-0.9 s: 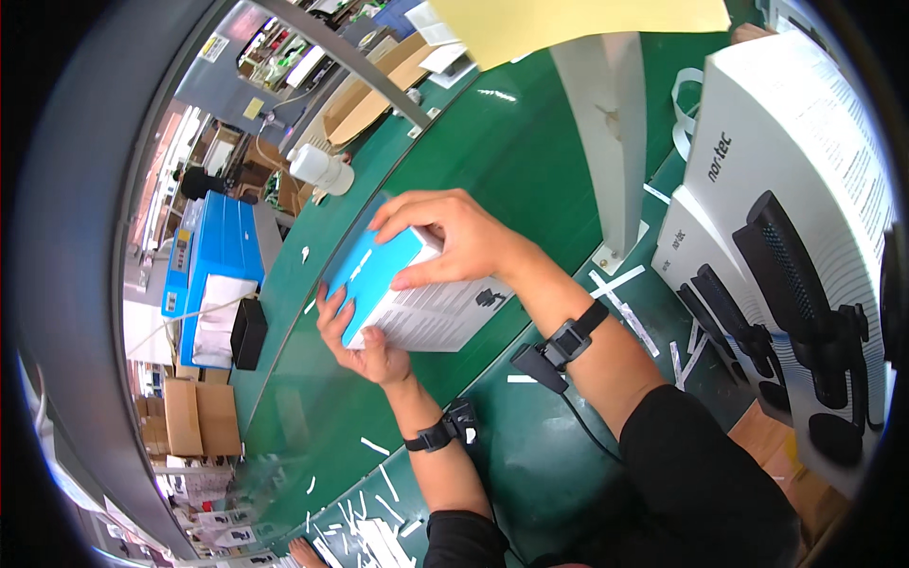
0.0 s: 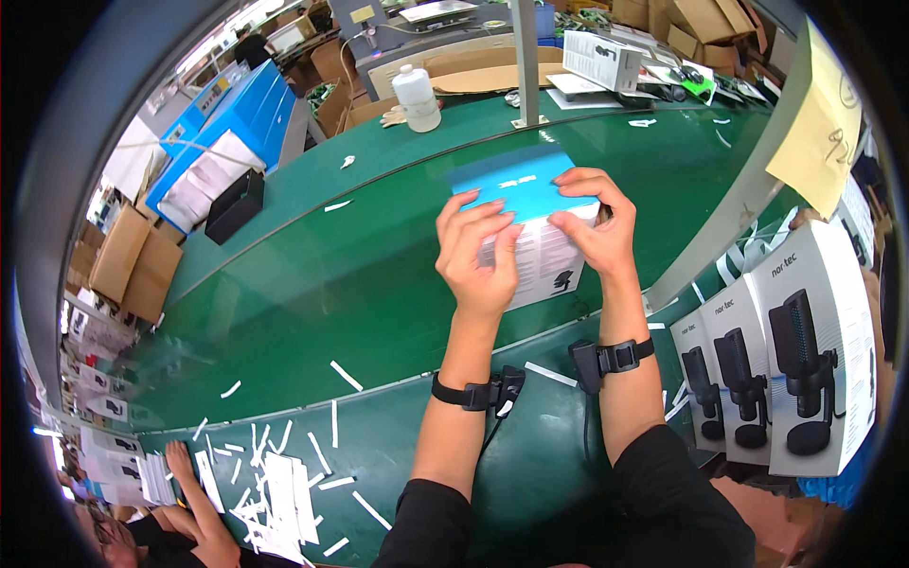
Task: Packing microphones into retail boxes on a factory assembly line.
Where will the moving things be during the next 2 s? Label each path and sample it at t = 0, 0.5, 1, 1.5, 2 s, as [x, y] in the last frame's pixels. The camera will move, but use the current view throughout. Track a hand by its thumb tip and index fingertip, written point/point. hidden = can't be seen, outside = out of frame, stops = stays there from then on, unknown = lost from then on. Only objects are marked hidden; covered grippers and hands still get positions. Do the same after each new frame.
white microphone box with blue top: [528, 234] [535, 228] [555, 220] stops
small black-tipped hand tool: [604, 214] [612, 206] [678, 224] [461, 372] [497, 404]
left hand: [508, 223]/[504, 215] [521, 222]/[510, 218] [472, 292]/[457, 255] [430, 330]/[428, 313] [433, 342]/[442, 332]
right hand: [548, 219]/[560, 194] [570, 200]/[574, 188] [652, 182]/[648, 172] [434, 379]/[427, 367] [460, 403]/[456, 400]

